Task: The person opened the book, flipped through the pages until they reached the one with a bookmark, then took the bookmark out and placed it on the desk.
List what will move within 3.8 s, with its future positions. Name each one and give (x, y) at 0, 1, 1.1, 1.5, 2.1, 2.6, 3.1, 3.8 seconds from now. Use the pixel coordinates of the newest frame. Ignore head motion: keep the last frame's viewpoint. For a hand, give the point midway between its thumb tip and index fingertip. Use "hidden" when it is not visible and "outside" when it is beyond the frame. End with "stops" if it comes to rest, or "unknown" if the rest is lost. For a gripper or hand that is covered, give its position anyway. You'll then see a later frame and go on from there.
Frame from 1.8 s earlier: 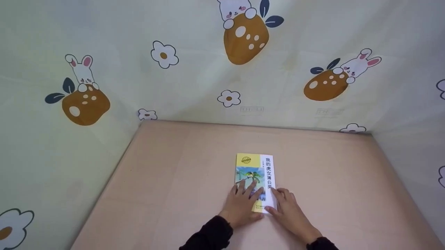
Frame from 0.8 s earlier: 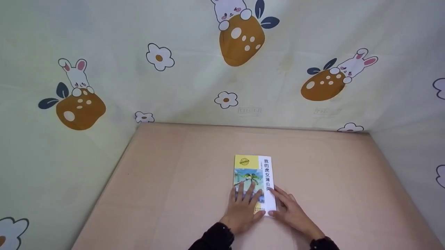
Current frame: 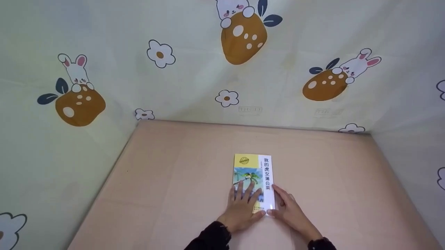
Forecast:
left hand: (259, 202) (257, 200) (257, 200) (257, 200) (255, 200) (254, 200) (251, 197) (225, 187)

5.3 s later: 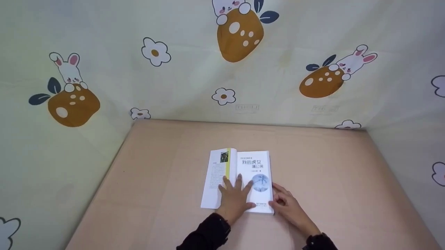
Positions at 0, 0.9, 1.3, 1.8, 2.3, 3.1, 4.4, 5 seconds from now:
left hand: (251, 196) (251, 203) (251, 204) (250, 203) (248, 202) (246, 192) (224, 192) (211, 196)

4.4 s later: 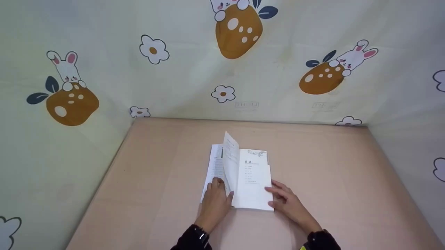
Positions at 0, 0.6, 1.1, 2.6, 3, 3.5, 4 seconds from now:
left hand: (224, 189) (211, 194) (207, 201) (223, 194) (242, 194) stops

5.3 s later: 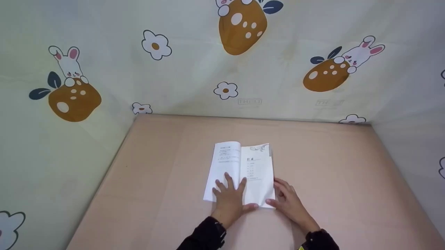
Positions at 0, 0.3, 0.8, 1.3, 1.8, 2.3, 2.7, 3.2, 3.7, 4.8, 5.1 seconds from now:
left hand: (248, 194) (248, 195) (245, 193) (240, 188) (234, 188) (227, 185) (222, 193) (214, 196) (214, 185) (230, 192) (237, 189)

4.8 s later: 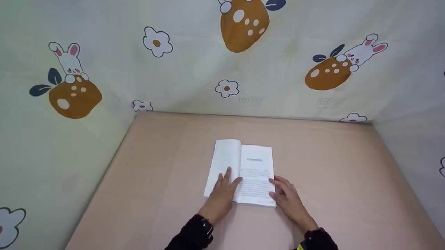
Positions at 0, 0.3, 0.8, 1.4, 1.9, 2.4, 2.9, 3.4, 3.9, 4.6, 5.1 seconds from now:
left hand: (231, 190) (237, 187) (245, 190) (249, 189) (249, 189) (249, 189) (249, 190) (250, 192) (249, 193) (247, 192) (243, 188)

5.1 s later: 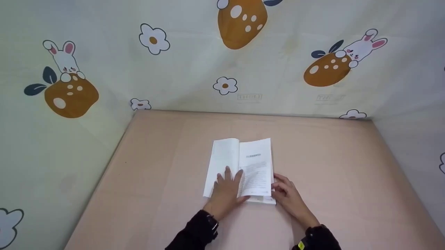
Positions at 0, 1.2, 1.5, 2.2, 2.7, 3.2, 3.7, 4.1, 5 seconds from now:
left hand: (243, 186) (228, 183) (222, 186) (214, 183) (218, 177) (233, 185) (237, 184) (243, 188) unknown

